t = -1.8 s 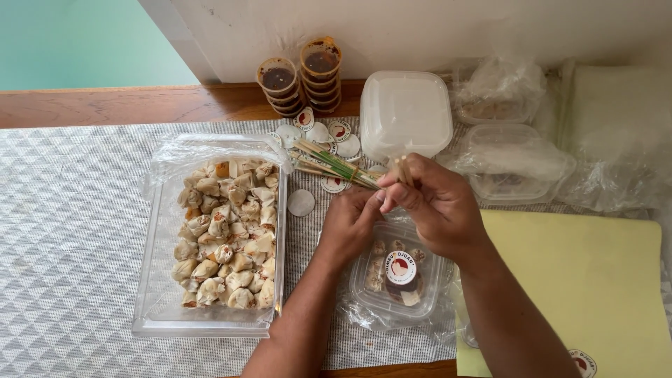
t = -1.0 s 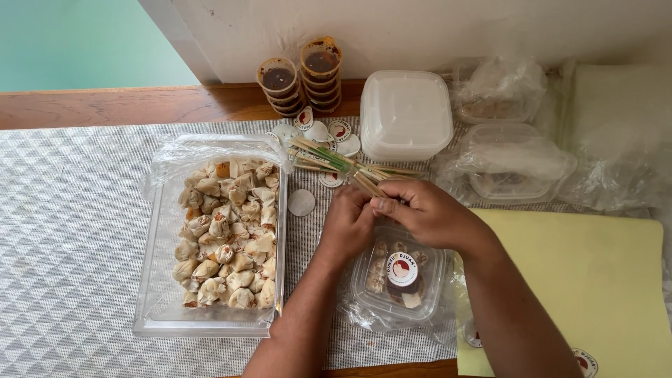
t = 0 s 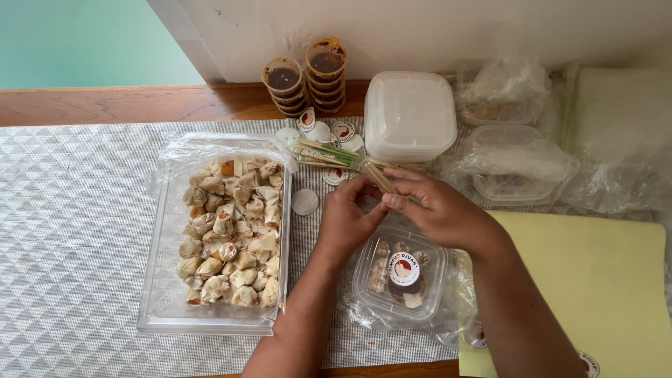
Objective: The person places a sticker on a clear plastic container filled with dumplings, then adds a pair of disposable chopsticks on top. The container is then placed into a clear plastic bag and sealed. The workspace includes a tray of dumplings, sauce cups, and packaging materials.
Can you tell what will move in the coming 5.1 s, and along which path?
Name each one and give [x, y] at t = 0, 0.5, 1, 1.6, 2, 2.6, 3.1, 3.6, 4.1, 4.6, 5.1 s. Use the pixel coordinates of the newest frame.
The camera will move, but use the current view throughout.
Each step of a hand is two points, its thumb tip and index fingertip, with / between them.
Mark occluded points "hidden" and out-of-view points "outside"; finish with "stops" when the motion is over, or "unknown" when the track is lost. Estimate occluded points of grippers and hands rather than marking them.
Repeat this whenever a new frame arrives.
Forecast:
pair of disposable wooden chopsticks: [381, 180] [375, 195] [369, 200] [371, 197] [371, 202] [370, 206] [372, 205] [371, 207] [373, 212] [378, 216] [377, 216]
left hand: [394, 203]/[385, 193] [395, 208]/[387, 188] [384, 211]/[382, 189] [383, 197]/[382, 181] [370, 187]/[367, 170] [357, 195]/[368, 174] [359, 205]/[377, 196] [342, 193]/[379, 201] [351, 191]/[372, 196] [346, 196]/[369, 181] [350, 195]/[369, 173]
right hand: [386, 197]/[390, 214] [382, 212]/[398, 234] [381, 215]/[394, 238] [382, 209]/[399, 234] [387, 220]/[403, 242] [388, 224]/[408, 242] [387, 222]/[407, 243] [387, 226]/[412, 247] [363, 223]/[364, 213] [364, 225]/[356, 185] [359, 233]/[357, 203]

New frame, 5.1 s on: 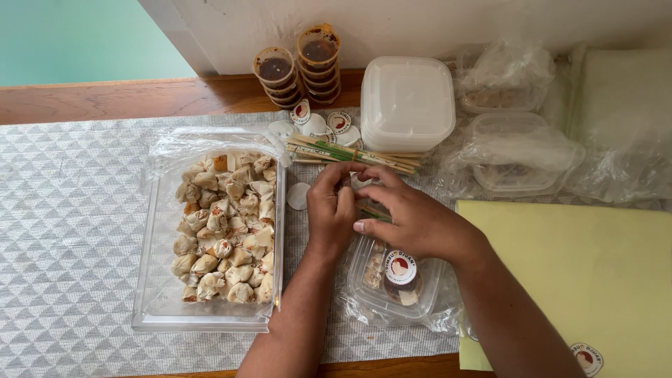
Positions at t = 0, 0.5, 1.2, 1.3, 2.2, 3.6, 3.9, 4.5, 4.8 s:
pair of disposable wooden chopsticks: [374, 212] [376, 212] [377, 210] [378, 210] [376, 206] [370, 203] [363, 197] [376, 185] [370, 189]
left hand: [346, 190]/[366, 168] [345, 189]/[365, 163] [352, 190]/[366, 163] [352, 189]/[366, 162] [351, 193]/[366, 164] [345, 193]/[365, 150] [349, 197]/[365, 149] [363, 192]/[374, 165] [354, 186]/[365, 159]
right hand: [355, 229]/[354, 198] [355, 226]/[359, 187] [360, 229]/[360, 181] [361, 229]/[359, 180] [359, 228]/[355, 181] [362, 211]/[350, 191] [365, 203]/[369, 212] [375, 191]/[391, 207] [371, 198]/[381, 210]

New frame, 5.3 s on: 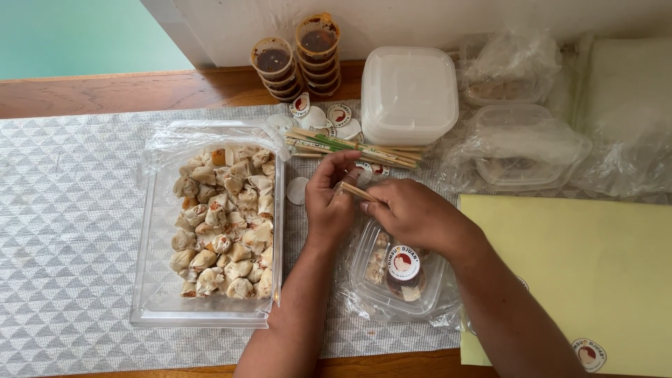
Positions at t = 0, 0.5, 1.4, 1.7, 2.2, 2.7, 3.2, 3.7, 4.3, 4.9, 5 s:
left hand: [355, 174]/[359, 154] [352, 180]/[363, 163] [338, 185]/[361, 164] [336, 184]/[360, 165] [347, 179]/[371, 178] [347, 186]/[368, 177] [351, 186]/[369, 172] [353, 182]/[369, 176] stops
right hand: [367, 201]/[386, 219] [367, 202]/[388, 224] [361, 207]/[373, 222] [360, 208]/[366, 218] [367, 205]/[365, 209] [366, 210]/[365, 214] [363, 209]/[361, 211] [365, 212]/[368, 217] stops

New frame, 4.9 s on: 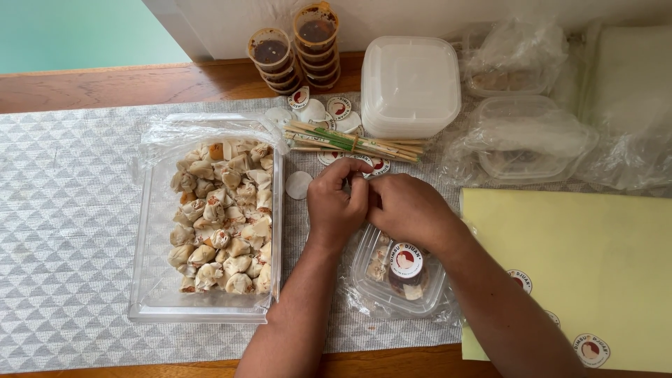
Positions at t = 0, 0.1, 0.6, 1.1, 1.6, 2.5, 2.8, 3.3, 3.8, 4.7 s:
left hand: [354, 175]/[370, 174] [354, 176]/[371, 174] [354, 175]/[371, 173] [355, 174]/[371, 173] [355, 174]/[371, 171] [363, 174]/[377, 167] [367, 176]/[378, 168] stops
right hand: [363, 208]/[369, 209] [363, 207]/[369, 209] [362, 208]/[369, 208] [363, 205]/[370, 209] [363, 210]/[370, 212] [370, 203]/[374, 210] [399, 177]/[404, 180] [423, 177]/[425, 181] [426, 173]/[432, 159] [424, 181]/[448, 187]

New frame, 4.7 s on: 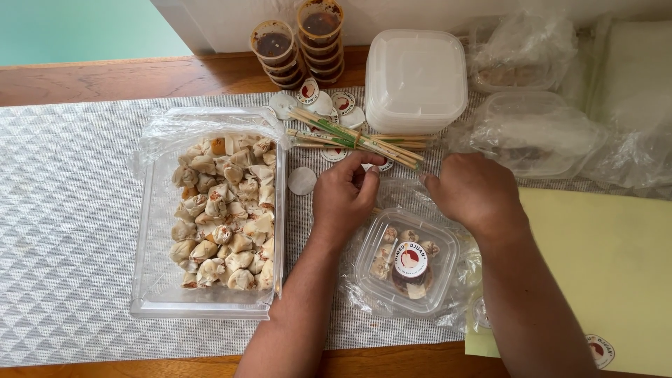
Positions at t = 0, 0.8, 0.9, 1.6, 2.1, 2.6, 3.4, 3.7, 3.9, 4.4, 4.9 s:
right hand: [428, 178]/[452, 185] [419, 185]/[446, 185] [414, 184]/[441, 185] [409, 188]/[440, 183] [406, 186]/[437, 182] [404, 187]/[436, 182] [403, 190]/[429, 178] [401, 191]/[430, 179] [401, 191]/[427, 181] [405, 189]/[430, 185] [402, 192]/[427, 189]

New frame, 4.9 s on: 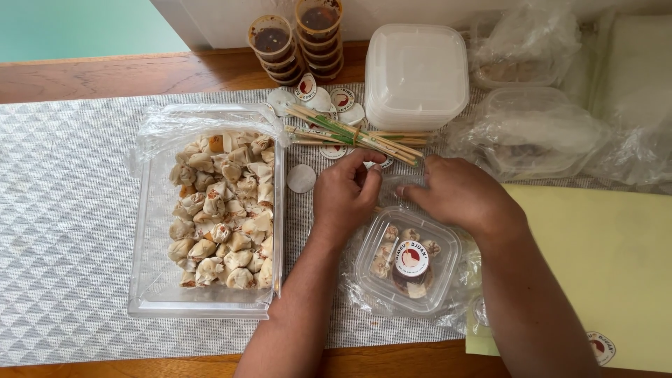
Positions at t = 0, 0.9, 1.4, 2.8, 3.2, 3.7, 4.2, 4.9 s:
right hand: [402, 188]/[427, 186] [402, 191]/[423, 186] [404, 195]/[428, 196] [391, 197]/[425, 196] stops

